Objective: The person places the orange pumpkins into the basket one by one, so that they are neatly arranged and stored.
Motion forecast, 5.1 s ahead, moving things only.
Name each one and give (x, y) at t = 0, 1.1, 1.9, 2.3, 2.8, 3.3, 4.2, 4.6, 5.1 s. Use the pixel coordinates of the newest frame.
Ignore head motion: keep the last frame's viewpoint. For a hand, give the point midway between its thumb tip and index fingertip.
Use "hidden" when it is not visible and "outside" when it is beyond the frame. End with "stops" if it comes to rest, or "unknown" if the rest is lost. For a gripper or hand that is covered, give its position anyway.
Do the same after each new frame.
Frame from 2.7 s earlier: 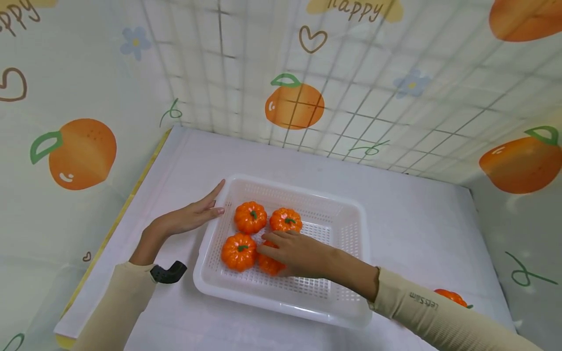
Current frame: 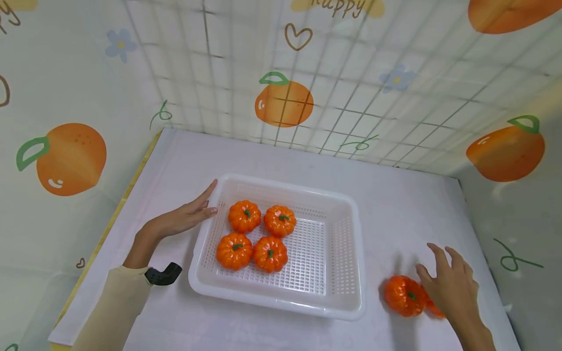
small orange pumpkin: (441, 299) (441, 297) (441, 293) (441, 283) (438, 264) (430, 244) (391, 209) (365, 204) (336, 207)
right hand: (436, 253) (450, 278) (447, 281) (448, 272) (446, 253) (439, 232) (395, 204) (370, 201) (343, 208)

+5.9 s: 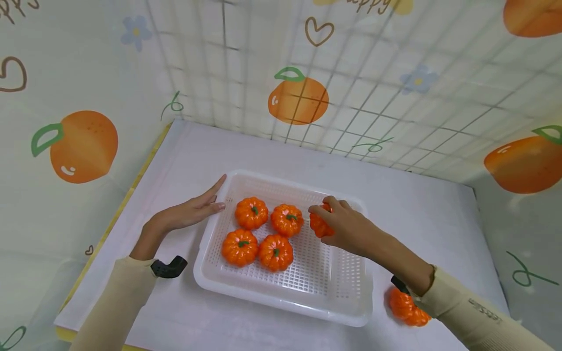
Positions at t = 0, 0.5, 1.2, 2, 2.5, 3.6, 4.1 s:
right hand: (331, 224) (330, 231) (329, 232) (332, 226) (356, 216) (415, 280) (416, 287)

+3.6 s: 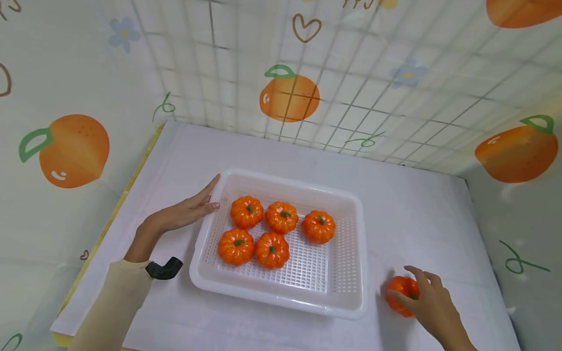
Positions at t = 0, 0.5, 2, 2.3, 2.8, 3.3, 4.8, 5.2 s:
small orange pumpkin: (405, 295) (405, 296) (408, 235) (395, 220) (356, 216) (321, 227) (307, 264) (309, 263)
right hand: (409, 272) (410, 279) (410, 229) (398, 216) (364, 215) (330, 224) (318, 269) (316, 266)

